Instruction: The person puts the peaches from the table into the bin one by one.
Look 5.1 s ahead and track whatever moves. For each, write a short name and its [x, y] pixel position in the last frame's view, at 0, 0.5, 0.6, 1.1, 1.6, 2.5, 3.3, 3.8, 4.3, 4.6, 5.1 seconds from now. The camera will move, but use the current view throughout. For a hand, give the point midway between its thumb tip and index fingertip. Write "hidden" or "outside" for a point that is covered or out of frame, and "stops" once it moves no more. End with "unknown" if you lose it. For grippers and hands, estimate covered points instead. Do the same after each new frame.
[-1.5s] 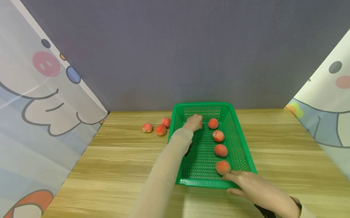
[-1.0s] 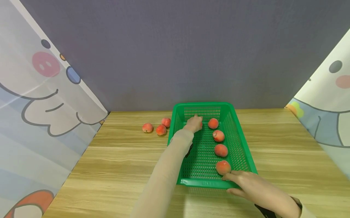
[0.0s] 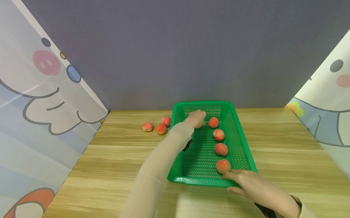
left hand: [206, 123] [211, 122] [211, 122] [212, 124] [207, 128] [180, 122] [163, 116] [155, 118] [151, 121] [150, 123] [150, 124]

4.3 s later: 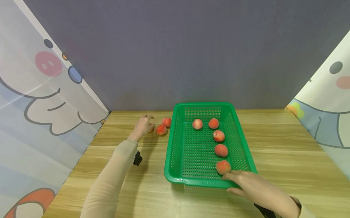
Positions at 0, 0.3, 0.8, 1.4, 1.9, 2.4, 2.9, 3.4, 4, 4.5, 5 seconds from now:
pink peach with dark stem spot: [150, 128] [150, 128] [150, 127] [150, 127] [151, 127] [151, 127] [151, 121] [153, 118] [160, 115] [171, 113] [184, 115]
left hand: [151, 122] [150, 123] [150, 125] [149, 127] [150, 127] [149, 127] [150, 122] [154, 119] [161, 116] [173, 115] [187, 116]

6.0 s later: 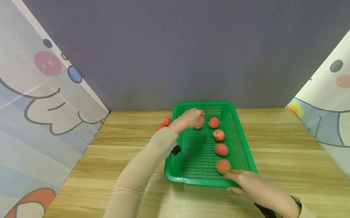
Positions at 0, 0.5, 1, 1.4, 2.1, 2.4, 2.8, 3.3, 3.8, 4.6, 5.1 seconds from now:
pink peach with dark stem spot: [201, 119] [203, 124] [204, 128] [203, 131] hidden hidden hidden hidden [198, 137] stops
left hand: [204, 121] [206, 126] [206, 130] [204, 134] [204, 136] [204, 138] [205, 136] [205, 135] [203, 136] [206, 136] [210, 135]

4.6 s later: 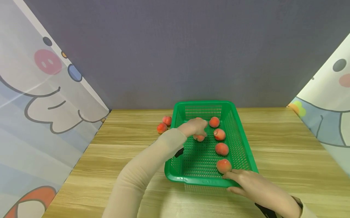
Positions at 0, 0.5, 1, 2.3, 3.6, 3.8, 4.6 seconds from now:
left hand: [207, 135] [210, 134] [202, 130] [169, 120] [163, 125] [163, 126] [162, 129]

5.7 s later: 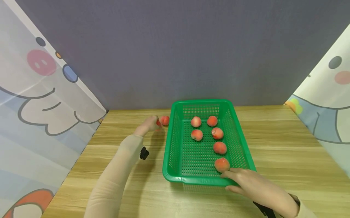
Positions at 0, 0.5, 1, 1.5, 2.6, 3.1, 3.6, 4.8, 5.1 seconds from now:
red-orange peach: [159, 123] [160, 121] [163, 119] [171, 119] [194, 128] [201, 137] [201, 143] [200, 149] [200, 149]
left hand: [158, 128] [160, 125] [162, 122] [168, 122] [193, 134] [198, 137] [201, 143] [201, 148] [201, 149]

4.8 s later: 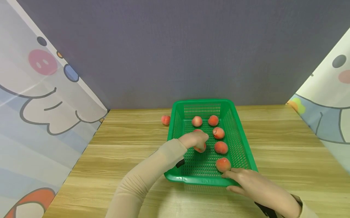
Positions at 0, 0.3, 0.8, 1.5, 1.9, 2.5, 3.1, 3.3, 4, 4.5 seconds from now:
left hand: [202, 148] [202, 148] [203, 149] [203, 150] [203, 148] [204, 143] [197, 133] [194, 129] [177, 119] [168, 116]

